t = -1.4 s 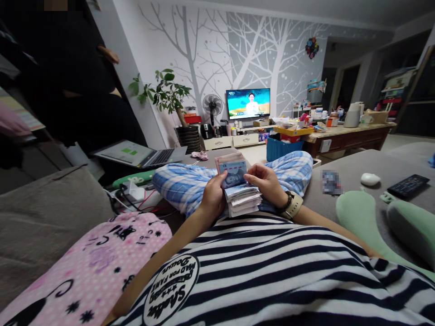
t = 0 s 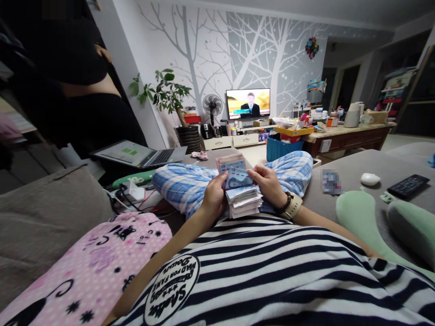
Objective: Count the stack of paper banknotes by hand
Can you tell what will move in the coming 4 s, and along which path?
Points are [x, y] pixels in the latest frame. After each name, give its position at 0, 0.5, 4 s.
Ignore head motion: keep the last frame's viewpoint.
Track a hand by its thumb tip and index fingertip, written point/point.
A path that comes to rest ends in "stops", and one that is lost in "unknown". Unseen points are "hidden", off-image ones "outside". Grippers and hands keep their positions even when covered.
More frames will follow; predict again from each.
right hand: [247, 170]/[254, 180] [247, 171]/[252, 179] [334, 172]/[331, 176]

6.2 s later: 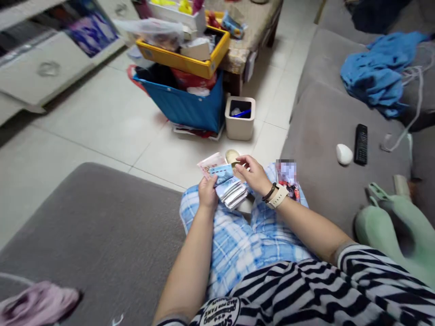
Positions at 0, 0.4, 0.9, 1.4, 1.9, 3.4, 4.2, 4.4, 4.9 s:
right hand: [236, 166]/[236, 163] [231, 173]/[236, 175] [235, 176]/[238, 178] [237, 172]/[238, 179] [235, 175]/[238, 173] [234, 176]/[239, 177] stops

